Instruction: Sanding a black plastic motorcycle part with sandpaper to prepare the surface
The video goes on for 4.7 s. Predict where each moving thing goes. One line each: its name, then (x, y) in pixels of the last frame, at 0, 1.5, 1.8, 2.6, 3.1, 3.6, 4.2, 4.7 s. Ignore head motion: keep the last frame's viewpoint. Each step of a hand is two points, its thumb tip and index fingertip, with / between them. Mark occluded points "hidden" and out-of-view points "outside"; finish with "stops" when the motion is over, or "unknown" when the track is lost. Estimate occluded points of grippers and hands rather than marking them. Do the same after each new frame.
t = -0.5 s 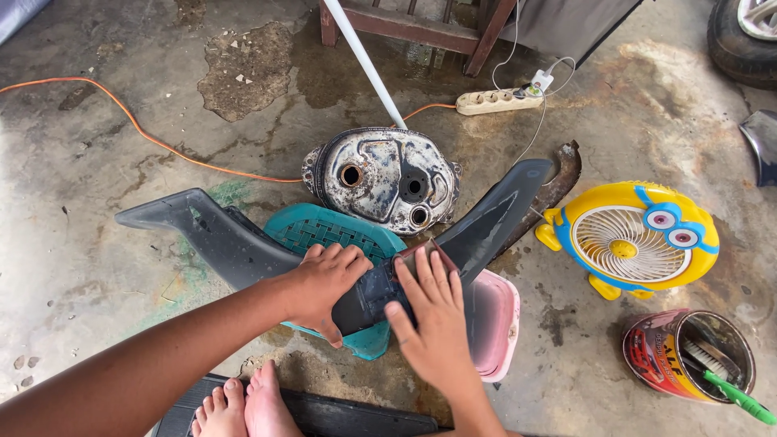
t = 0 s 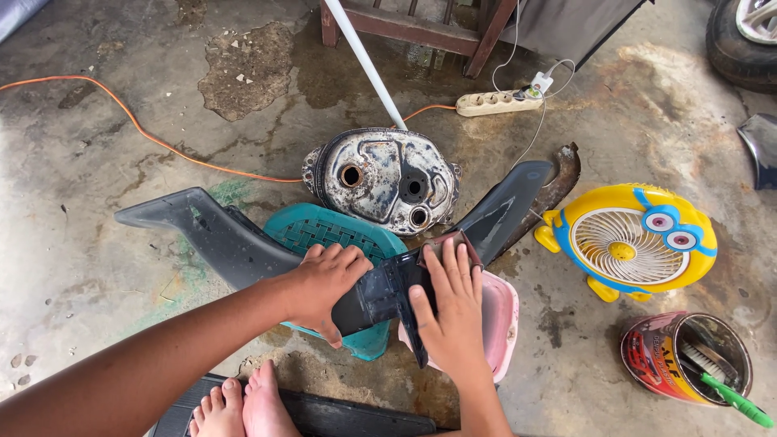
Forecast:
reddish-brown sandpaper piece: (450, 254) (424, 265) (424, 264) (452, 257) (433, 261) (437, 262) (424, 267) (446, 257)
right hand: (417, 288)/(426, 248) (378, 315)/(393, 265) (375, 321)/(393, 267) (411, 291)/(427, 249) (382, 312)/(406, 257) (394, 302)/(409, 254) (372, 322)/(395, 266) (401, 297)/(423, 251)

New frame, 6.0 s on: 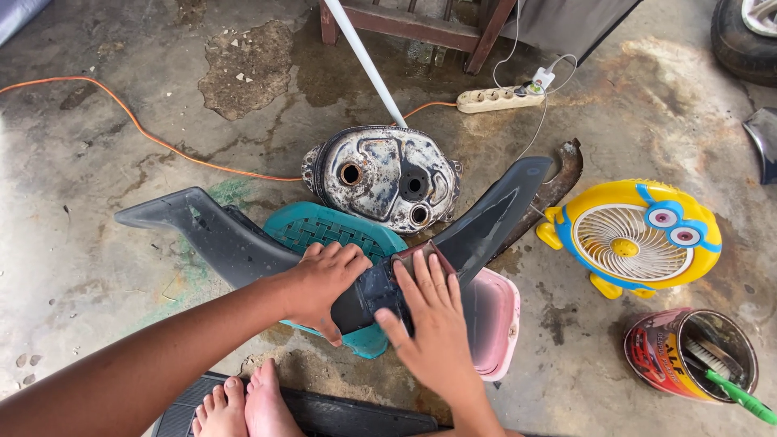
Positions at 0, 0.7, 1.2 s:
reddish-brown sandpaper piece: (425, 262) (423, 262) (457, 251)
right hand: (381, 313)/(395, 263) (374, 315)/(394, 264) (414, 285)/(434, 244)

